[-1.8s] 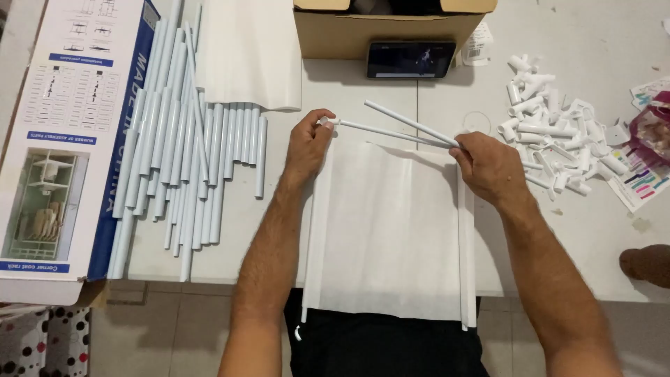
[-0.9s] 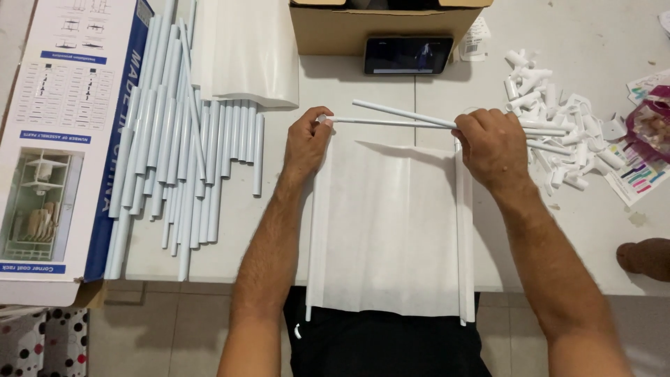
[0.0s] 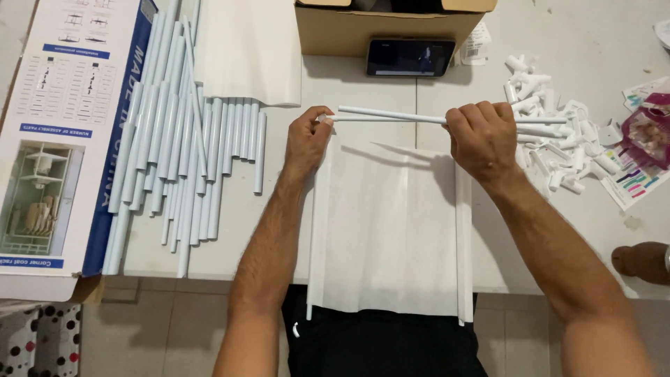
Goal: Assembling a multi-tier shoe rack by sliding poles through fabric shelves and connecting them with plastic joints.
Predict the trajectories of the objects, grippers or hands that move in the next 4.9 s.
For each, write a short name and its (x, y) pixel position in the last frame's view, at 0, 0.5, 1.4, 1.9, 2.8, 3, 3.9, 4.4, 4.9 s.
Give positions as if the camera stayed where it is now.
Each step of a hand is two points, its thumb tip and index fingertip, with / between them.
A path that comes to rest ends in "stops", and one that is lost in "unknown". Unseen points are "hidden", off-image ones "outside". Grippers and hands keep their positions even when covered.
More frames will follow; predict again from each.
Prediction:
white fabric shelf with side poles: (390, 228) (386, 230) (382, 224) (381, 233) (378, 235) (373, 237) stops
long pale blue pole: (438, 119) (429, 131) (408, 133) (422, 122) (400, 127) (396, 128) (390, 131) stops
long pale blue pole: (448, 121) (438, 122) (532, 188) (541, 203) stops
left hand: (330, 124)/(337, 118) (330, 124)/(336, 119) (388, 138)/(390, 136) (414, 123)/(418, 123) (402, 128)/(408, 129) stops
right hand: (452, 113)/(453, 123) (432, 125)/(447, 134) (528, 187)/(541, 186) (444, 186)/(464, 171) (494, 127)/(486, 118) (474, 137)/(488, 134) (474, 138)/(478, 132) (490, 126)/(490, 128) (485, 130)/(494, 127)

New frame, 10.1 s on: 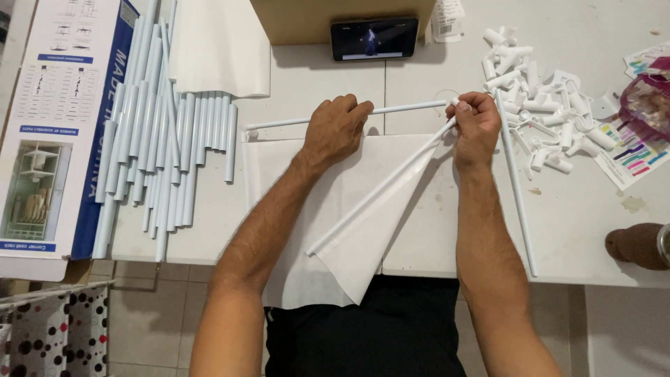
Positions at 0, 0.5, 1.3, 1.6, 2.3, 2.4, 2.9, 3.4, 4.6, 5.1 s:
white fabric shelf with side poles: (334, 218) (337, 221) (337, 221) (336, 222) (332, 230) (333, 231) (336, 235) (346, 224) (254, 169) (367, 170)
long pale blue pole: (350, 114) (352, 117) (352, 114) (353, 116) (350, 124) (349, 126) (346, 127) (358, 117) (386, 191) (378, 300)
left hand: (361, 116)/(365, 116) (365, 118)/(374, 114) (364, 116)/(370, 114) (364, 117)/(370, 115) (363, 127)/(361, 132) (363, 128)/(361, 133) (369, 130)/(365, 138) (328, 129)/(335, 100) (228, 8)/(242, 24) (523, 212)/(533, 224)
right hand: (458, 103)/(463, 100) (463, 99)/(452, 102) (472, 100)/(458, 107) (469, 100)/(455, 109) (458, 100)/(448, 116) (457, 102)/(448, 118) (445, 109)/(440, 127) (457, 111)/(460, 122) (346, 307)/(334, 287) (495, 230)/(497, 222)

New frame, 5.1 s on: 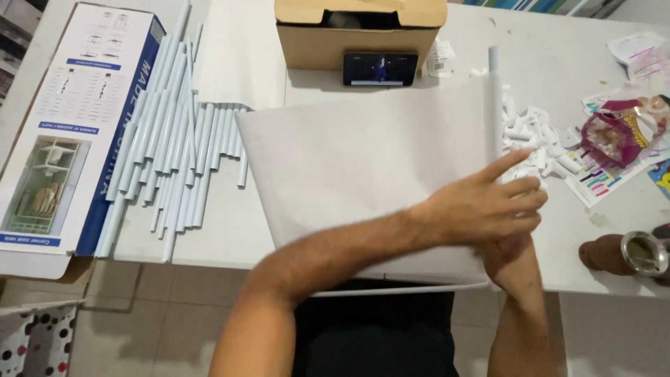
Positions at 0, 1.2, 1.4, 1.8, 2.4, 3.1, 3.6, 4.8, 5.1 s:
white fabric shelf with side poles: (377, 178) (379, 261) (383, 244) (358, 209) (332, 210) (361, 210) stops
long pale blue pole: (393, 290) (363, 339) (351, 327) (341, 300) (240, 243) (273, 213) (278, 210) stops
left hand: (519, 208)/(527, 218) (267, 324)/(274, 327) (248, 292)/(261, 297) (242, 245)/(251, 254) (234, 135)/(241, 141) (347, 135)/(352, 122) (343, 151)/(348, 125) (260, 188)/(260, 182) (278, 177)/(279, 174)
right hand: (492, 230)/(492, 226) (458, 324)/(451, 329) (451, 320)/(443, 314) (440, 259)/(437, 248) (403, 295)/(382, 314) (502, 220)/(521, 208) (496, 206)/(512, 195) (474, 127)/(479, 116) (468, 132)/(468, 116)

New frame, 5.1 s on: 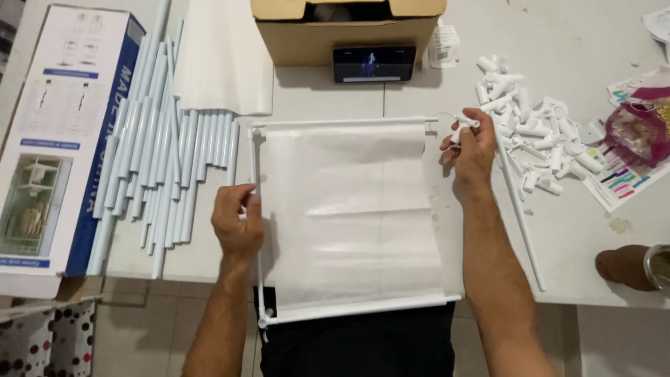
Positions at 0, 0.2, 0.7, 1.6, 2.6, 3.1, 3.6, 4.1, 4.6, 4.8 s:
white fabric shelf with side poles: (351, 215) (351, 215) (348, 215) (346, 214) (346, 213) (347, 217) (338, 207) stops
long pale blue pole: (258, 228) (258, 228) (255, 224) (253, 220) (254, 212) (253, 214) (246, 199) (251, 198) (250, 196) (254, 201)
white plastic corner joint: (465, 125) (463, 129) (479, 127) (475, 118) (449, 124) (445, 126) (442, 121) (444, 118) (441, 122) (444, 125)
left hand: (254, 192)/(255, 188) (363, 167)/(364, 158) (438, 121)/(434, 118) (425, 115)/(415, 121) (429, 121)/(425, 129) (429, 123)/(426, 133) (426, 120)/(426, 125) (392, 355)/(391, 351) (343, 331)/(340, 333) (371, 322)/(366, 317)
right hand: (465, 131)/(465, 112) (458, 136)/(459, 118) (471, 127)/(473, 115) (477, 119)/(477, 111) (450, 124)/(445, 121) (444, 125)/(440, 122) (442, 117)/(441, 111) (436, 117)/(446, 101) (611, 135)/(600, 127) (586, 174)/(583, 166)

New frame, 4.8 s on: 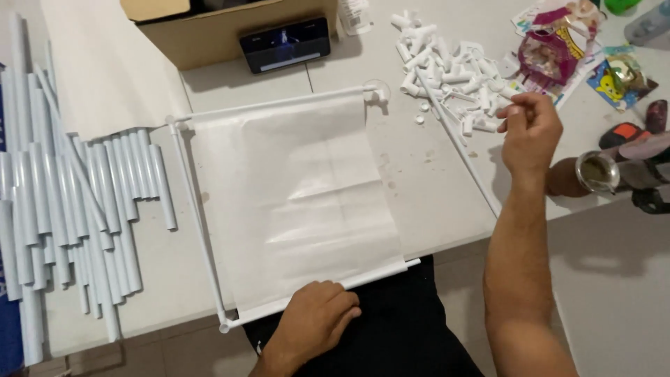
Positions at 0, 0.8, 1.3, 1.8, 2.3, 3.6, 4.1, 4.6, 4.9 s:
white plastic corner joint: (376, 93) (377, 91) (374, 87) (367, 77) (367, 78) (368, 68) (365, 66) (372, 70) (376, 72)
white plastic corner joint: hidden (482, 106) (465, 155) (420, 186) (421, 189) (428, 206) (438, 236) (446, 240) (448, 248)
left hand: (359, 309)/(353, 306) (388, 283)/(386, 274) (389, 269)/(399, 265) (400, 253)/(401, 255) (395, 253)/(401, 255) (405, 250)/(407, 252) (419, 248)/(407, 250) (425, 259)/(412, 254) (426, 259)/(412, 263)
right hand: (516, 108)/(512, 101) (481, 101)/(487, 97) (473, 162)/(463, 138) (426, 190)/(423, 179) (429, 190)/(424, 184) (425, 201)/(427, 205) (423, 236)/(425, 228) (433, 236)/(433, 230) (433, 249)/(436, 246)

